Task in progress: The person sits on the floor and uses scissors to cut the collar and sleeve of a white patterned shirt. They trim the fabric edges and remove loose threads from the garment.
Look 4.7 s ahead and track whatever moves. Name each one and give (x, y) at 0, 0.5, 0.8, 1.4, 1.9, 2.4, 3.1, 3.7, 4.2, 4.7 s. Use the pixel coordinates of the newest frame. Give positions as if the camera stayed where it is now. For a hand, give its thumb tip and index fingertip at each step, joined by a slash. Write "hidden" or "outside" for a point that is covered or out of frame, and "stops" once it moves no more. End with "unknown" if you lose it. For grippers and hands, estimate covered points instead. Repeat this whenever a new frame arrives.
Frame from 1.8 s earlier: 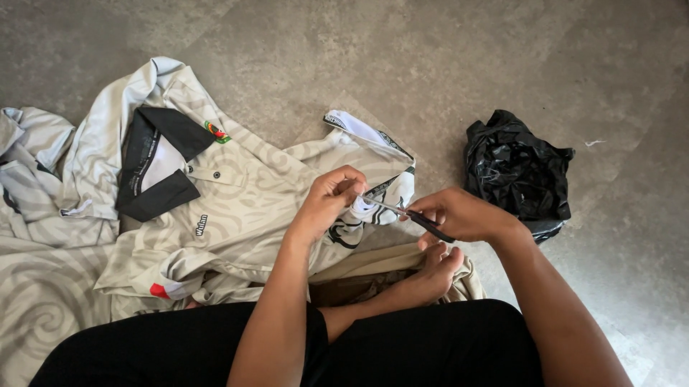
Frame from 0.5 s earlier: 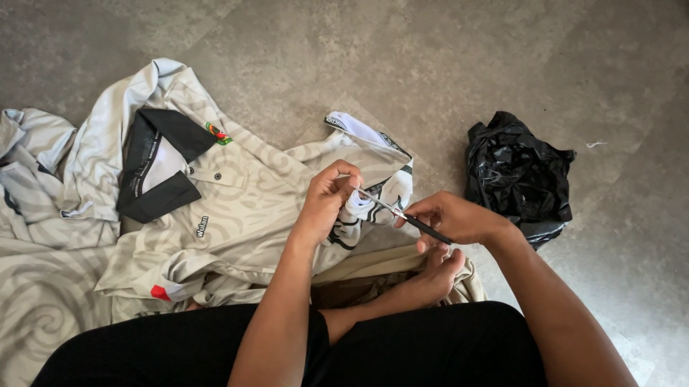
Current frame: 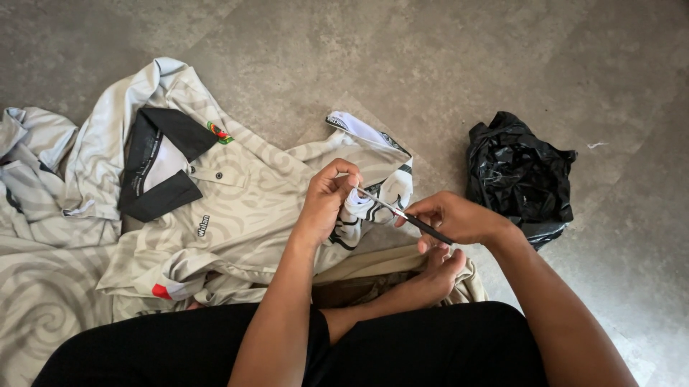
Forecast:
black and red scissors: (403, 214) (405, 212) (421, 201) (513, 184) (507, 185) (427, 174) (420, 163) (430, 163) stops
left hand: (357, 175)/(358, 176) (360, 176)/(359, 177) (367, 183)/(367, 181) (502, 186)/(503, 179) (484, 169)/(500, 144) (360, 200)/(360, 193) (376, 256)/(383, 239) (350, 247)/(350, 214) (374, 243)/(379, 234) (306, 226)/(297, 211)
right hand: (414, 258)/(396, 228) (412, 254)/(397, 222) (413, 231)/(410, 202) (499, 201)/(506, 183) (493, 218)/(503, 176) (424, 208)/(429, 177) (403, 185)/(418, 167) (433, 181)/(437, 160) (424, 187)/(432, 151) (436, 180)/(439, 155)

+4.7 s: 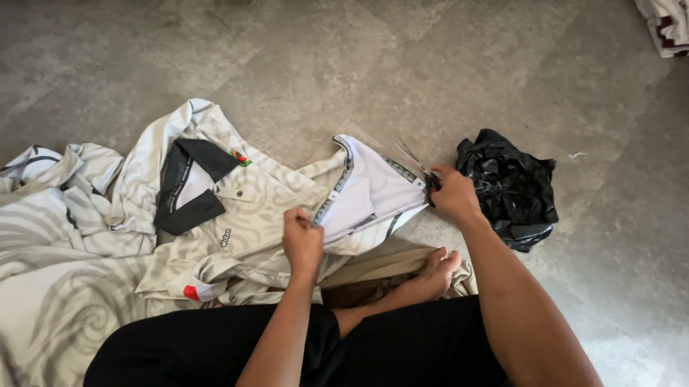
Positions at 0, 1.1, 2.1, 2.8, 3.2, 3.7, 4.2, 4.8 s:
black and red scissors: (424, 172) (417, 180) (422, 165) (388, 200) (390, 191) (384, 200) (366, 205) (401, 164)
left hand: (316, 233)/(308, 220) (343, 143)/(331, 152) (292, 167)/(306, 162) (286, 162)/(290, 161) (296, 159)/(290, 149) (290, 168)/(289, 162) (309, 199)/(299, 189) (372, 180)/(378, 184)
right hand: (431, 190)/(432, 169) (416, 195)/(415, 178) (418, 190)/(426, 167) (385, 223)/(373, 196) (394, 215)/(389, 193) (383, 218)/(375, 195) (375, 229)/(373, 204) (396, 191)/(406, 163)

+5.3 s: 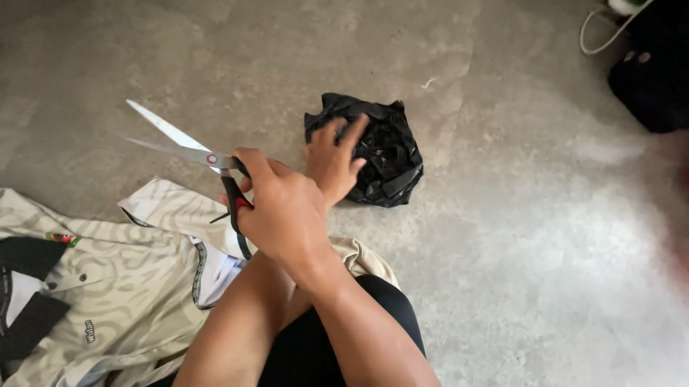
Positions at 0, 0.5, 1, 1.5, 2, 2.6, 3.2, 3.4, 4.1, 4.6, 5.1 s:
black and red scissors: (219, 163) (190, 215) (212, 241) (199, 217) (234, 178) (245, 193) (232, 211) (191, 248) (205, 234) (232, 168) (203, 242)
white patterned shirt with black collar: (129, 292) (129, 292) (115, 289) (114, 294) (114, 294) (115, 296) (119, 291) (111, 297) (121, 289) (117, 290) (133, 271)
left hand: (361, 163)/(362, 121) (212, 264)/(195, 243) (185, 287)/(170, 273) (238, 295)/(216, 268) (211, 312)/(211, 295) (210, 324)/(212, 310) (224, 335)/(235, 298) (223, 307)/(222, 290) (221, 267)/(220, 256) (183, 281)/(184, 270) (196, 304)/(186, 272)
right hand: (234, 199)/(235, 159) (219, 238)/(203, 207) (232, 259)/(226, 234) (200, 247)/(206, 221) (232, 204)/(244, 177) (240, 214)/(245, 185) (237, 225)/(230, 195) (198, 263)/(178, 218) (217, 251)/(211, 208) (243, 198)/(241, 171) (212, 253)/(200, 231)

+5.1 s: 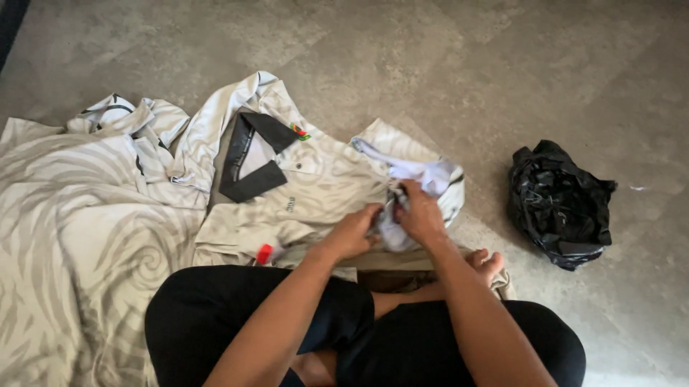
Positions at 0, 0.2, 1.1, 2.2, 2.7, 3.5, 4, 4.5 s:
black and red scissors: (398, 196) (414, 180) (470, 160) (396, 196) (362, 212) (352, 188) (345, 190) (343, 192)
left hand: (378, 237)/(380, 210) (372, 234)/(377, 211) (279, 224)/(286, 215) (285, 210)/(261, 176) (248, 198)/(245, 188) (296, 169)/(289, 153) (307, 159)/(301, 158) (304, 158)/(296, 151)
right hand: (400, 208)/(401, 186) (410, 193)/(417, 175) (462, 188)/(478, 171) (387, 212)/(395, 194) (356, 237)/(354, 213) (344, 217)/(351, 176) (334, 221)/(352, 184) (335, 214)/(349, 191)

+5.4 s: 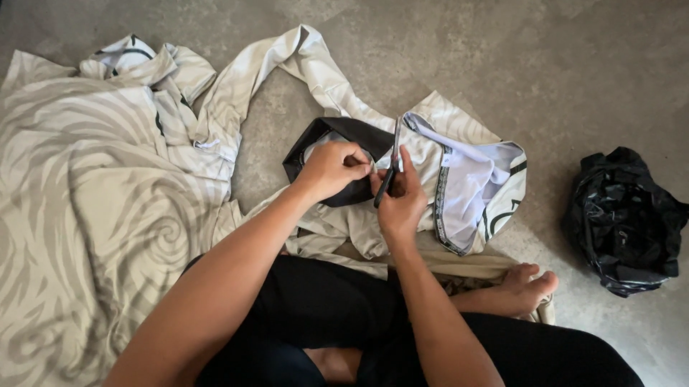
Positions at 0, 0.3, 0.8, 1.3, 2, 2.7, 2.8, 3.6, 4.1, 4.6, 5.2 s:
black and red scissors: (394, 163) (410, 157) (396, 157) (393, 161) (390, 165) (378, 208) (366, 217) (357, 214) (356, 214) (358, 213) (375, 208)
left hand: (370, 170)/(370, 165) (367, 170)/(366, 164) (373, 169)/(371, 167) (373, 174)/(373, 171) (373, 172)/(376, 166) (360, 155)/(359, 153) (360, 154)/(359, 151) (357, 156)/(357, 154) (357, 156)/(358, 154) (358, 159)/(358, 157) (353, 147)/(354, 147)
right hand: (370, 176)/(406, 149) (374, 172)/(400, 149) (364, 177)/(400, 147) (365, 179)/(399, 148) (364, 179)/(392, 152) (379, 217)/(359, 223) (374, 224)/(347, 231) (369, 220)/(340, 229) (369, 221)/(341, 231) (370, 219)/(341, 230) (381, 214)/(356, 217)

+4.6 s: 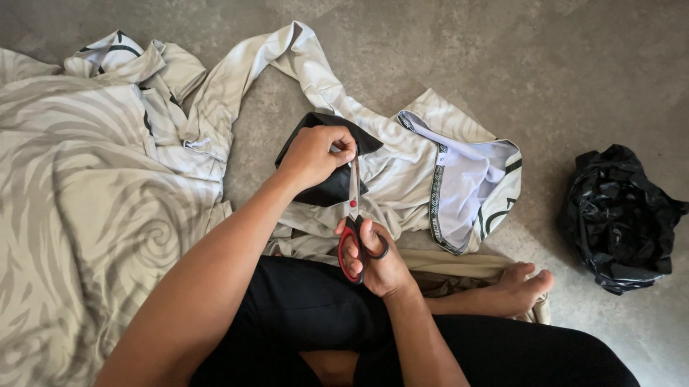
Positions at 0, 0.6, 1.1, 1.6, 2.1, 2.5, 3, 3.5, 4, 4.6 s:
black and red scissors: (354, 212) (372, 206) (522, 205) (680, 284) (533, 228) (406, 189) (400, 169) (390, 160) (391, 162) (359, 223)
left hand: (353, 157)/(353, 155) (348, 144)/(350, 145) (482, 180)/(479, 181) (619, 222)/(649, 216) (472, 185)/(491, 149) (329, 169)/(326, 159) (367, 201)/(367, 170) (356, 178)/(363, 168) (360, 168)/(360, 166) (360, 165)/(361, 160)
right hand: (366, 218)/(337, 229) (377, 213)/(352, 215) (500, 208)/(488, 208) (655, 272)/(637, 266) (506, 225)/(509, 212) (381, 211)/(406, 185) (370, 181)/(394, 161) (362, 180)/(395, 156) (361, 180)/(395, 154) (342, 236)/(344, 237)

